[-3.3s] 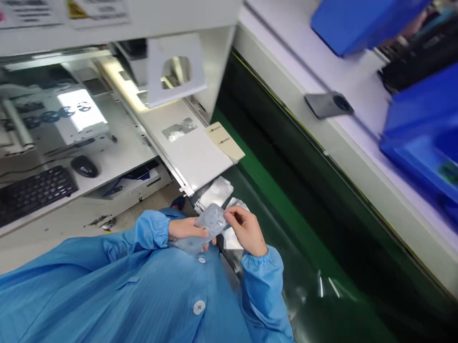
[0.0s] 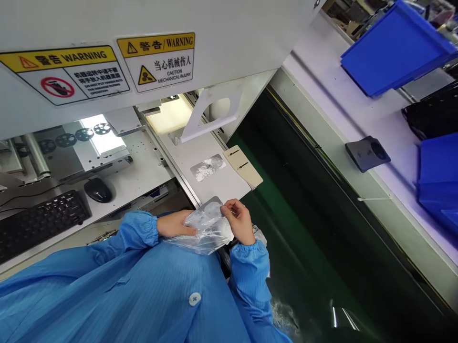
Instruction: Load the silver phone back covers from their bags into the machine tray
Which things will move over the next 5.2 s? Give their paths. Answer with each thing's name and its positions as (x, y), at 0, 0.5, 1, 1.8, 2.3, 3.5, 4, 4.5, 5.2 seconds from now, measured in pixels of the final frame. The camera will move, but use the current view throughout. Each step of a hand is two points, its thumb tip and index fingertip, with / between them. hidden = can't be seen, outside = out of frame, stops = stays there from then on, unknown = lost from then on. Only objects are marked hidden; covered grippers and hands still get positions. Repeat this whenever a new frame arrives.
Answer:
silver phone back cover: (203, 217) (229, 195) (226, 192) (211, 173) stops
silver phone back cover: hidden hidden hidden hidden hidden hidden hidden (255, 331) (224, 190)
clear plastic bag: (203, 230) (174, 215) (202, 238) (240, 327) hidden hidden hidden hidden hidden
clear plastic bag: hidden hidden hidden (263, 275) (266, 276) (276, 314) (286, 329) (252, 340) (165, 209)
left hand: (200, 234)/(203, 227) (179, 217)/(185, 212) (202, 251)/(193, 248) (239, 271)/(245, 270) (265, 290)/(273, 271) (277, 296)/(279, 280) outside/(296, 333) outside (176, 208)/(178, 212)
right hand: (222, 207)/(224, 208) (245, 186)/(246, 189) (239, 198)/(242, 194) (250, 304)/(242, 305) unknown

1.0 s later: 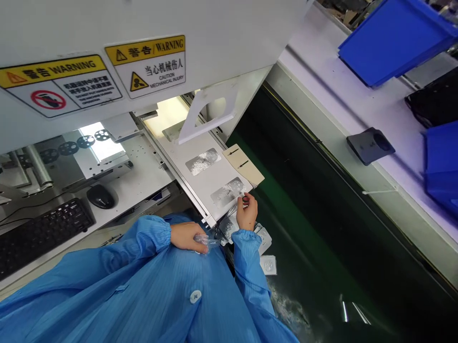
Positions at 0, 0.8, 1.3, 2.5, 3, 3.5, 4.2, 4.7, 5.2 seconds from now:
silver phone back cover: (228, 192) (212, 173) (212, 173) (212, 173) (212, 173) (212, 173) (212, 173) (207, 163) (200, 152)
silver phone back cover: hidden hidden hidden hidden hidden (263, 332) (226, 190) (226, 182) (219, 176)
clear plastic bag: (205, 240) (249, 327) hidden hidden hidden hidden hidden hidden hidden
clear plastic bag: hidden (269, 274) (273, 274) (285, 312) (295, 327) (261, 341) (167, 213) (174, 215) (170, 213)
left hand: (206, 253)/(197, 251) (245, 272)/(250, 270) (272, 288)/(279, 269) (285, 294)/(286, 278) (320, 342)/(306, 331) outside (177, 212)/(180, 215) (184, 211)/(187, 218) (180, 210)/(184, 217)
right hand: (241, 197)/(244, 193) (258, 304)/(249, 305) unknown

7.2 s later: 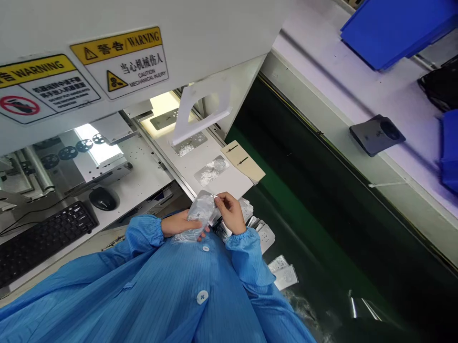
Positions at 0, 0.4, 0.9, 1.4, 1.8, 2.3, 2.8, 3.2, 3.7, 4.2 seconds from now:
silver phone back cover: (198, 214) (212, 221) (235, 217) (241, 221) (241, 221) (241, 221) (241, 221) (241, 221) (241, 221) hidden
silver phone back cover: hidden hidden hidden hidden hidden hidden hidden (291, 325) (274, 311) (242, 203)
clear plastic bag: (195, 219) (209, 226) (198, 223) (249, 296) outside outside outside hidden hidden hidden
clear plastic bag: hidden hidden hidden (303, 300) (293, 296) (303, 305) outside outside (286, 317) (188, 233)
left hand: (206, 224)/(208, 227) (213, 236)/(214, 239) (206, 227)/(207, 220) (255, 297)/(259, 281) (289, 306)/(289, 280) (294, 312)/(295, 302) outside outside (289, 336)/outside (198, 235)/(202, 226)
right hand: (215, 197)/(214, 200) (240, 208)/(238, 207) (254, 212)/(254, 211) (255, 296)/(249, 292) outside unknown

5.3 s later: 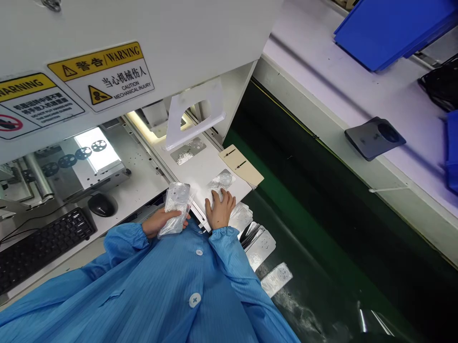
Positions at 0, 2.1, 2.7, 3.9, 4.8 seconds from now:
silver phone back cover: (219, 184) (189, 152) stops
silver phone back cover: (276, 279) (285, 285) (288, 341) (228, 194) (221, 188)
clear plastic bag: (175, 209) outside hidden hidden hidden
clear plastic bag: (276, 279) (281, 282) (273, 336) (172, 220) (208, 232)
left hand: (186, 212)/(189, 210) (297, 314)/(287, 284) outside (178, 233)/(183, 224) (209, 248)/(211, 245)
right hand: (208, 199)/(213, 191) (272, 330)/(261, 324) outside/(315, 341) (218, 202)/(222, 191) (211, 229)/(209, 213)

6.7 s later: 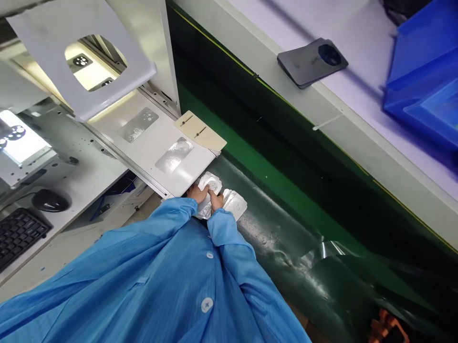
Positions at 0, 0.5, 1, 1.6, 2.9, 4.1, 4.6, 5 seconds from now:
stack of silver phone back covers: (207, 193) (201, 199) (234, 211) (265, 249) (263, 246) (251, 252) (241, 269) (239, 277)
left hand: (207, 185)/(196, 186) (204, 191)/(196, 191) (241, 229)/(236, 205) (265, 261)/(274, 239) (270, 261)/(277, 239) (281, 260)/(273, 251) (272, 273)/(261, 267) (267, 272)/(259, 271)

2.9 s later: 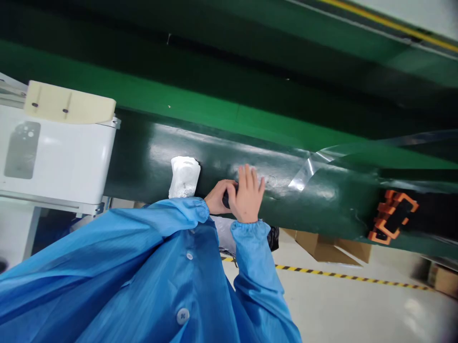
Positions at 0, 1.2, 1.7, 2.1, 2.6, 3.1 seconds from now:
stack of silver phone back covers: (230, 197) (222, 212) (189, 253) (184, 266) (177, 243) (144, 269)
left hand: (238, 211)/(238, 185) (240, 207)/(236, 200) (208, 237)/(204, 233) (206, 237)/(201, 238) (173, 222)/(187, 218) (112, 287)/(171, 236)
right hand: (233, 184)/(241, 167) (268, 200)/(251, 185) (215, 217)/(210, 208) (210, 227)/(202, 217) (203, 257)/(181, 199) (156, 270)/(159, 211)

